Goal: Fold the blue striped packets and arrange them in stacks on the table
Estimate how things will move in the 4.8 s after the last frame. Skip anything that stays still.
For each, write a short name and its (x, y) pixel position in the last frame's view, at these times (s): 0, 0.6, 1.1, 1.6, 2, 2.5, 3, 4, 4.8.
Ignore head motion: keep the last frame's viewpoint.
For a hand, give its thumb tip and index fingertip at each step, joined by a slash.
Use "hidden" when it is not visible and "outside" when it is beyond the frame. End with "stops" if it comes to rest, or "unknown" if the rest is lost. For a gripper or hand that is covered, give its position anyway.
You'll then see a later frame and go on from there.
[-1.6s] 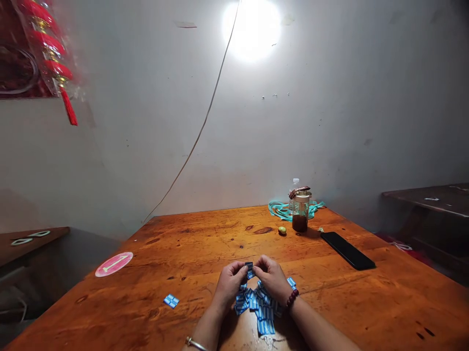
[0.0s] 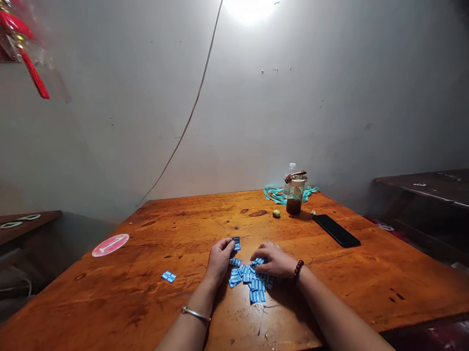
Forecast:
right hand: (259, 266)/(254, 261) (255, 265)/(253, 266) (254, 263)/(253, 266) (256, 269)/(253, 264) (257, 264)/(255, 261) (257, 271)/(256, 268) (257, 250)/(257, 250) (272, 241)/(266, 238) (262, 261)/(252, 259)

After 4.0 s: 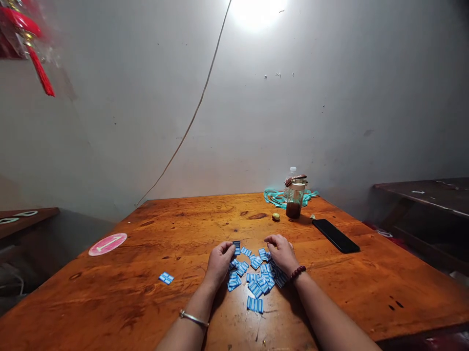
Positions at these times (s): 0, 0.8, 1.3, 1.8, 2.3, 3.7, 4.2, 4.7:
small stack of blue striped packets: (237, 247) (238, 248) (245, 250) (248, 251) (228, 241) (249, 255) (246, 249) (248, 251)
left hand: (238, 246)/(238, 248) (240, 246)/(239, 249) (246, 249)/(246, 252) (249, 251)/(251, 254) (228, 240)/(227, 240) (249, 255)/(250, 258) (246, 250)/(245, 252) (250, 252)/(248, 254)
right hand: (271, 244)/(265, 242) (261, 265)/(251, 262) (248, 248)/(251, 253) (251, 248)/(255, 255) (260, 269)/(258, 265) (253, 256)/(256, 258) (249, 249)/(254, 256) (249, 250)/(255, 259)

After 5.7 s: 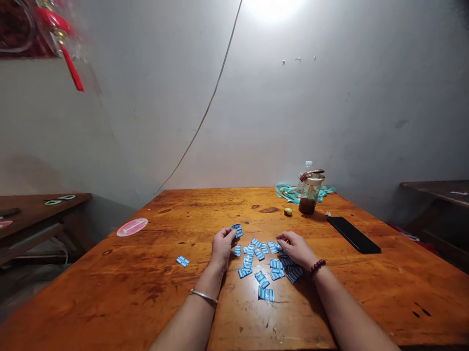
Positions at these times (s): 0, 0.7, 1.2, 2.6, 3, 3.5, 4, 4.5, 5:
small stack of blue striped packets: (237, 231) (258, 243) (253, 241) (251, 241) (253, 241) (257, 242) stops
left hand: (238, 230)/(238, 231) (259, 247)/(255, 249) (254, 241)/(250, 243) (252, 241)/(250, 243) (254, 240)/(251, 243) (258, 242)/(256, 246) (256, 242)/(256, 244) (258, 245)/(257, 247) (255, 239)/(261, 240)
right hand: (280, 240)/(276, 241) (275, 273)/(273, 272) (274, 272)/(272, 267) (270, 247)/(270, 243) (259, 240)/(260, 241) stops

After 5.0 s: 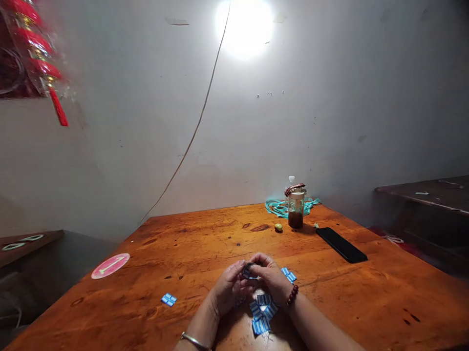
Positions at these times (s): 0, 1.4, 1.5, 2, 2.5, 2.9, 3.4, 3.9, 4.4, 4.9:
small stack of blue striped packets: (248, 268) (248, 265) (248, 265) (248, 264) (249, 264) (230, 259) stops
loose pile of blue striped packets: (262, 306) (262, 306) (262, 306) (262, 306) (262, 306) (262, 306) (262, 306) (263, 304) (271, 300) (262, 299)
left hand: (245, 263)/(252, 264) (245, 264)/(248, 268) (245, 264)/(248, 267) (244, 262)/(246, 266) (249, 265)/(247, 269) (220, 242)/(221, 243) (216, 273)/(220, 277) (232, 282)/(238, 275) (251, 293)/(257, 291) (227, 267)/(227, 251)
right hand: (249, 266)/(252, 267) (252, 264)/(250, 258) (252, 264)/(251, 259) (251, 263)/(252, 260) (252, 258)/(254, 262) (233, 255)/(233, 256) (233, 258)/(231, 253) (255, 263)/(250, 262) (303, 276)/(298, 273) (283, 248)/(279, 252)

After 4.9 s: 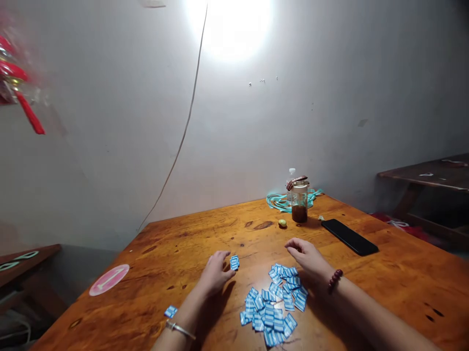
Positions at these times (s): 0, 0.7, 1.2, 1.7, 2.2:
left hand: (232, 272)/(231, 254) (235, 276)/(236, 258) (237, 268)/(237, 258) (232, 258)/(231, 254) (259, 266)/(262, 264)
right hand: (289, 248)/(286, 252) (242, 254)/(239, 259) (241, 255)/(238, 260) (244, 254)/(239, 252) (305, 281)/(297, 276)

